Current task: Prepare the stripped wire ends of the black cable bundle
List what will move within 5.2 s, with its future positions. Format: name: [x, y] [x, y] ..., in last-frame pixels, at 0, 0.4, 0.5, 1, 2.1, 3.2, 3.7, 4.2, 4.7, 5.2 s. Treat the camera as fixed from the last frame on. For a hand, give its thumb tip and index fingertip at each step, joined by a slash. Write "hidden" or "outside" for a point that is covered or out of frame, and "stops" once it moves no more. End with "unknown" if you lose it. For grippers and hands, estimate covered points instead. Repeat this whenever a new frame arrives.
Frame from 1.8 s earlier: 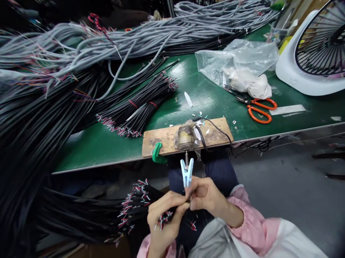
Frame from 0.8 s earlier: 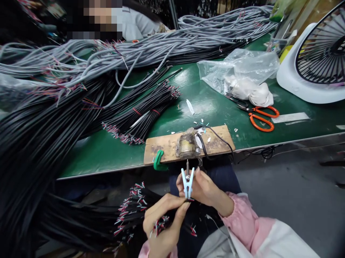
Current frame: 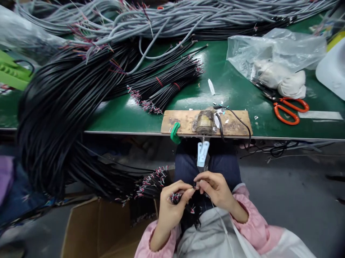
black cable bundle with stripped ends: [176, 197] [174, 199] [175, 200] [176, 190] [179, 190] [175, 184] [177, 173] [178, 173] [185, 184] [179, 194]
thin white sleeving tube: [223, 226] [226, 236] [226, 236] [222, 229] [224, 223] [226, 212] [228, 201] [227, 205] [227, 217] [227, 234]
left hand: [192, 187]/[194, 195] [189, 189]/[191, 199] [191, 188]/[193, 197] [182, 184]/[184, 186] [195, 184]/[192, 193] [198, 181]/[197, 185] [199, 171]/[198, 178] [201, 171]/[199, 179] [201, 180]/[198, 190] [194, 187]/[194, 194]
right hand: [198, 181]/[192, 182] [192, 197]/[188, 186] [190, 194]/[189, 189] [189, 196]/[188, 171] [195, 173]/[193, 175] [205, 156]/[198, 164] [205, 143]/[197, 152] [213, 142]/[197, 158] [193, 181]/[194, 180] [198, 182]/[196, 187]

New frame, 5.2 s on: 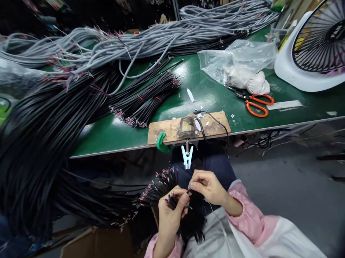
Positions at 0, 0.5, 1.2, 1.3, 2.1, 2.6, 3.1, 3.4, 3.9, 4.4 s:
black cable bundle with stripped ends: [172, 201] [172, 204] [172, 201] [172, 198] [167, 188] [167, 181] [165, 187] [166, 190] [168, 202] [173, 201]
thin white sleeving tube: [222, 229] [223, 234] [221, 227] [222, 229] [218, 203] [220, 194] [219, 199] [219, 216] [227, 236] [219, 228]
left hand: [187, 191]/[189, 199] [189, 194]/[187, 203] [189, 191]/[191, 201] [189, 189]/[190, 199] [189, 178]/[185, 185] [189, 174]/[184, 183] [186, 180]/[185, 188] [180, 179]/[183, 185] [175, 199]/[177, 197] [184, 192]/[186, 197]
right hand: [188, 184]/[189, 191] [192, 187]/[192, 192] [188, 185]/[188, 191] [188, 182]/[188, 188] [194, 146]/[182, 161] [190, 144]/[183, 159] [193, 165]/[186, 173] [188, 180]/[189, 183] [187, 194]/[181, 190] [188, 185]/[183, 189]

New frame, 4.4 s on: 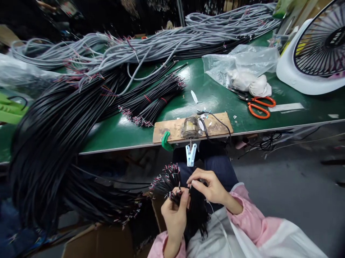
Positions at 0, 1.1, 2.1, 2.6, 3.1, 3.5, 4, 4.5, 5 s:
black cable bundle with stripped ends: [176, 198] [176, 193] [178, 193] [177, 194] [170, 195] [173, 192] [174, 187] [170, 182] [168, 187]
thin white sleeving tube: [220, 225] [224, 225] [227, 225] [225, 223] [221, 220] [223, 221] [223, 215] [218, 199] [216, 193]
left hand: [187, 189]/[188, 195] [190, 186]/[192, 194] [191, 186]/[192, 195] [192, 187]/[192, 194] [185, 185]/[189, 191] [187, 185]/[189, 192] [188, 181]/[189, 191] [187, 177]/[185, 183] [185, 174]/[183, 179]
right hand: [190, 183]/[185, 186] [195, 183]/[193, 188] [193, 181]/[191, 187] [189, 182]/[190, 186] [195, 175]/[194, 181] [192, 181]/[193, 185] [192, 177]/[192, 182] [194, 146]/[181, 158] [193, 145]/[186, 158]

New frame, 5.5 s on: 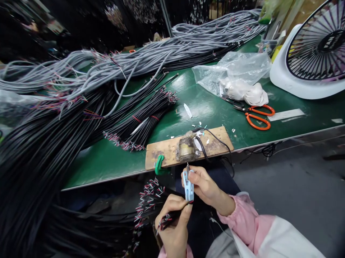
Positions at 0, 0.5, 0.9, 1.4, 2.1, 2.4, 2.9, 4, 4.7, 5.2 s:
black cable bundle with stripped ends: [169, 219] [167, 227] [173, 240] [171, 245] [171, 243] [171, 245] [170, 243] [171, 238] [171, 244] [168, 247]
thin white sleeving tube: [223, 232] [222, 234] [230, 252] outside outside outside outside outside outside outside
left hand: [190, 202]/[188, 210] [189, 211]/[189, 220] [194, 224]/[195, 233] [188, 228]/[189, 241] [188, 222]/[189, 235] [189, 224]/[189, 239] [187, 221]/[189, 233] [184, 215]/[188, 226] [184, 220]/[188, 232] [181, 220]/[184, 237]
right hand: [187, 173]/[186, 183] [194, 192]/[189, 201] [189, 218]/[201, 229] [190, 223]/[195, 231] [189, 216]/[198, 230] [191, 221]/[198, 232] [191, 215]/[187, 221] [188, 214]/[187, 218] [189, 213]/[189, 217] [191, 214]/[189, 223]

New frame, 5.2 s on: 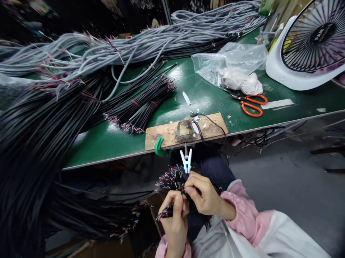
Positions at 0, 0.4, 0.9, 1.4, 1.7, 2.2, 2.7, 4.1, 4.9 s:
left hand: [179, 193]/[181, 208] [181, 192]/[182, 205] [179, 192]/[178, 184] [180, 196]/[182, 201] [182, 199]/[184, 209] [182, 199]/[184, 212] [180, 201]/[182, 214] [184, 199]/[186, 206] [185, 198]/[184, 194]
right hand: [188, 186]/[186, 194] [186, 186]/[185, 188] [182, 186]/[183, 192] [183, 187]/[187, 196] [182, 188]/[191, 202] [183, 190]/[195, 200] [188, 190]/[190, 199] [186, 194]/[188, 198] [187, 197]/[187, 198]

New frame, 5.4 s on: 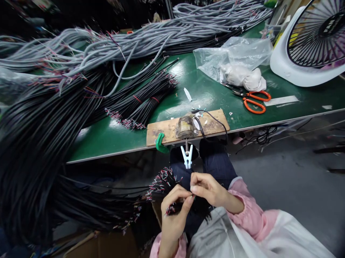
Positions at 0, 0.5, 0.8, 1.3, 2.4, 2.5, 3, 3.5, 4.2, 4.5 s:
black cable bundle with stripped ends: [174, 208] [175, 210] [173, 209] [174, 208] [177, 218] [178, 218] [175, 217] [174, 209] [179, 204] [176, 200]
thin white sleeving tube: [226, 228] [225, 229] [225, 229] [227, 228] [242, 239] [242, 240] [236, 236] [234, 235] [229, 229] [228, 228]
left hand: [192, 194]/[193, 203] [192, 196]/[193, 206] [187, 189]/[189, 202] [186, 190]/[189, 198] [194, 202]/[194, 211] [195, 202]/[195, 212] [190, 200]/[193, 215] [189, 192]/[190, 203] [192, 190]/[191, 203] [188, 186]/[188, 198]
right hand: [188, 190]/[195, 192] [191, 176]/[199, 187] [187, 186]/[190, 191] [188, 184]/[189, 187] [197, 196]/[200, 201] [195, 197]/[202, 205] [197, 189]/[198, 197] [193, 192]/[189, 195] [192, 192]/[192, 193] [189, 186]/[185, 187]

